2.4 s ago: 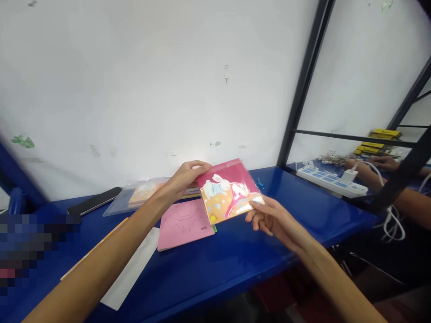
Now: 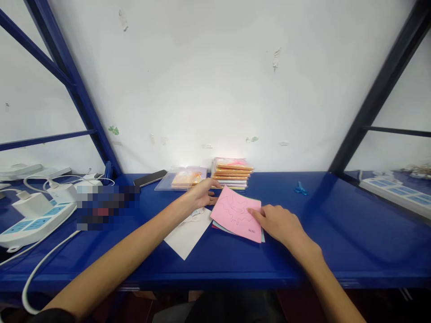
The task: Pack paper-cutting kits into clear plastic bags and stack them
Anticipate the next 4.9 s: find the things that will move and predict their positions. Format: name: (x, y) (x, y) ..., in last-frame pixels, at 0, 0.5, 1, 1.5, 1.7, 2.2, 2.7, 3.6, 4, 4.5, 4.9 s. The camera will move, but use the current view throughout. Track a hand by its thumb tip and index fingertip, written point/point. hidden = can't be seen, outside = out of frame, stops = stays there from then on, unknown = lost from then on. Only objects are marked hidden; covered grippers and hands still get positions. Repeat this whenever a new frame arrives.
stack of pink patterned paper: (237, 214) (240, 217) (240, 213) (246, 196) (246, 196) (248, 201) (217, 159) (209, 163) (218, 174) (228, 190) (223, 186)
orange and white rabbit cover card: (187, 230) (187, 230) (187, 230) (187, 230) (187, 230) (187, 230) (187, 230) (224, 230) (250, 211) (257, 219) (251, 221)
right hand: (252, 208)/(262, 221) (252, 209)/(262, 224) (253, 206)/(264, 223) (261, 191)/(254, 183) (258, 193)/(255, 183) (253, 191)/(259, 178) (257, 190)/(238, 186) (228, 246)/(229, 201) (260, 193)/(268, 181) (264, 201)/(266, 200) (262, 212)/(279, 222)

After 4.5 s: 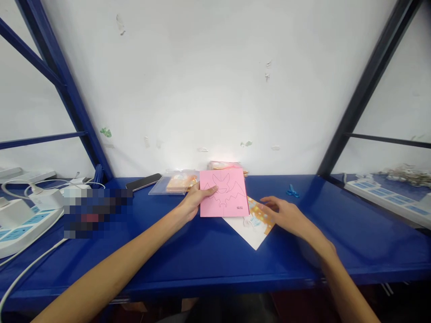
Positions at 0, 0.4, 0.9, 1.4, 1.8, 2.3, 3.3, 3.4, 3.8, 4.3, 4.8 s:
stack of pink patterned paper: (224, 193) (218, 190) (220, 189) (225, 189) (234, 203) (239, 203) stops
orange and white rabbit cover card: (252, 222) (247, 224) (270, 200) (239, 197) (245, 205) stops
left hand: (220, 187)/(217, 182) (216, 185)/(211, 178) (217, 183)/(213, 176) (223, 186)/(219, 178) (234, 198)/(228, 188) (239, 208)/(231, 192) (239, 208)/(234, 196) stops
right hand: (259, 203)/(260, 203) (257, 215)/(272, 224) (282, 185)/(276, 191) (251, 196)/(253, 191) (249, 210)/(245, 202) (249, 211)/(246, 203) (252, 200)/(255, 174) (253, 200)/(254, 176) (254, 198)/(250, 185) (251, 197)/(253, 179) (251, 197)/(253, 187)

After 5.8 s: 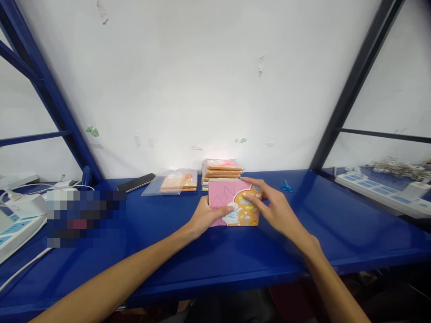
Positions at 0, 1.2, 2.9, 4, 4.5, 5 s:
stack of pink patterned paper: (234, 203) (232, 203) (157, 161) (202, 196) (205, 202) (207, 206)
orange and white rabbit cover card: (242, 206) (241, 207) (167, 157) (211, 200) (214, 205) (217, 211)
clear plastic bag: (166, 183) (166, 183) (166, 186) (250, 222) (253, 216) (246, 218)
left hand: (237, 208)/(233, 195) (235, 205)/(228, 192) (163, 162)/(162, 157) (205, 197)/(206, 188) (208, 201)/(209, 191) (210, 205)/(211, 195)
right hand: (247, 195)/(242, 180) (244, 198)/(246, 175) (178, 191)/(180, 193) (270, 188)/(266, 197) (269, 183)/(267, 192) (263, 186)/(264, 196)

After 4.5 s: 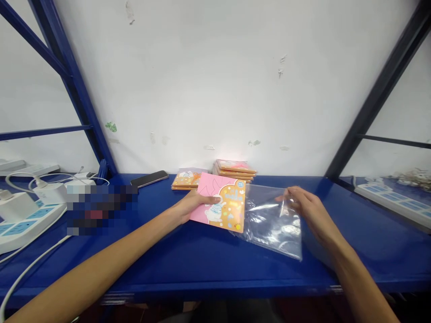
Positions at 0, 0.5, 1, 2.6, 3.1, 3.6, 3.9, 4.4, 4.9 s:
stack of pink patterned paper: (218, 202) (221, 207) (221, 207) (237, 220) (246, 181) (243, 208) (241, 207) (237, 208) (236, 208)
orange and white rabbit cover card: (228, 206) (230, 212) (231, 213) (241, 234) (243, 194) (240, 216) (236, 214) (233, 215) (232, 214)
clear plastic bag: (271, 221) (264, 222) (253, 221) (258, 245) (249, 196) (246, 206) (244, 204) (240, 205) (239, 205)
small blue scissors: (302, 191) (302, 191) (302, 191) (302, 191) (302, 191) (302, 191) (302, 191) (282, 198) (276, 199)
left hand: (222, 201)/(222, 191) (224, 205)/(224, 195) (225, 206)/(224, 194) (216, 179)/(228, 193) (234, 199)/(233, 189) (231, 199)/(229, 190) (227, 194)/(224, 187) (224, 184)/(223, 186) (225, 185)/(221, 184)
right hand: (286, 187)/(284, 197) (281, 190)/(280, 200) (272, 194)/(273, 207) (262, 220)/(255, 228) (261, 199)/(250, 197) (257, 210)/(248, 197) (287, 198)/(285, 189) (286, 208)/(276, 204) (286, 213)/(267, 204)

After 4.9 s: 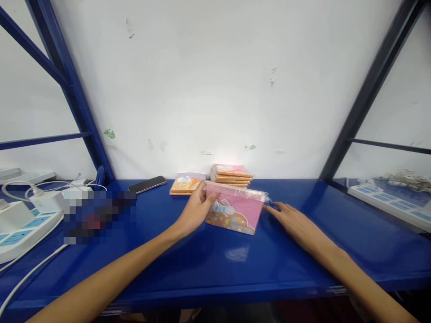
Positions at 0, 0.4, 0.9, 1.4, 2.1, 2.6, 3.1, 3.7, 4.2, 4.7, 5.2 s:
stack of pink patterned paper: (234, 212) (233, 211) (232, 210) (231, 210) (231, 209) (234, 218) (237, 241) stops
orange and white rabbit cover card: (230, 218) (229, 218) (229, 218) (229, 219) (229, 218) (232, 229) (236, 251) stops
clear plastic bag: (235, 209) (233, 208) (233, 208) (232, 208) (231, 208) (234, 216) (237, 239) (239, 242) stops
small blue scissors: (271, 203) (272, 195) (242, 193) (228, 190) (222, 214) (225, 229) (235, 249) stops
left hand: (222, 190)/(219, 189) (221, 192)/(221, 187) (222, 193)/(222, 187) (225, 203)/(222, 188) (225, 203)/(221, 186) (226, 200)/(223, 192) (220, 213)/(214, 218) (221, 215)/(223, 216) (223, 215)/(225, 218) (228, 217)/(229, 224) (233, 222)/(237, 222)
right hand: (283, 216)/(264, 207) (284, 202)/(278, 192) (263, 195)/(256, 183) (253, 186)/(241, 174) (248, 190)/(241, 183) (252, 199)/(250, 189) (251, 213)/(247, 215) (252, 214)/(247, 216) (256, 217)/(248, 218) (259, 221)/(247, 220) (255, 219)/(240, 220)

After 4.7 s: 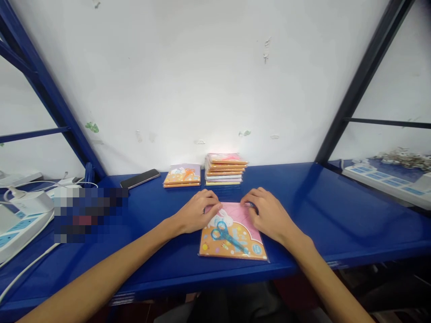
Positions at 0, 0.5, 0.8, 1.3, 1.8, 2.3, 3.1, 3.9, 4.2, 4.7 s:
stack of pink patterned paper: (232, 231) (233, 230) (231, 232) (231, 229) (231, 229) (226, 209) (224, 156) stops
orange and white rabbit cover card: (231, 240) (231, 240) (231, 240) (230, 238) (230, 240) (227, 220) hidden hidden hidden hidden
clear plastic bag: (232, 231) (233, 230) (231, 232) (231, 229) (231, 229) (226, 209) (224, 156) stops
small blue scissors: (227, 236) (227, 236) (227, 237) (227, 235) (228, 236) (225, 218) (224, 155) stops
bagged purple and orange kit: (182, 173) (182, 173) (182, 173) (182, 173) (182, 173) (182, 173) (182, 173) (183, 174) (188, 189) (190, 195)
left hand: (222, 206)/(223, 212) (226, 211)/(231, 209) (225, 211)/(229, 210) (217, 203)/(221, 209) (214, 201)/(214, 204) (209, 188)/(207, 186) (181, 172)/(183, 177) (179, 186)/(180, 180) (205, 197)/(197, 199) (183, 186)/(179, 186)
right hand: (253, 207)/(241, 208) (249, 206)/(235, 207) (250, 208)/(234, 207) (259, 206)/(241, 207) (261, 202)/(246, 202) (240, 206)/(236, 204) (240, 150)/(241, 154) (253, 148)/(249, 145) (217, 185)/(226, 203) (211, 196)/(213, 201)

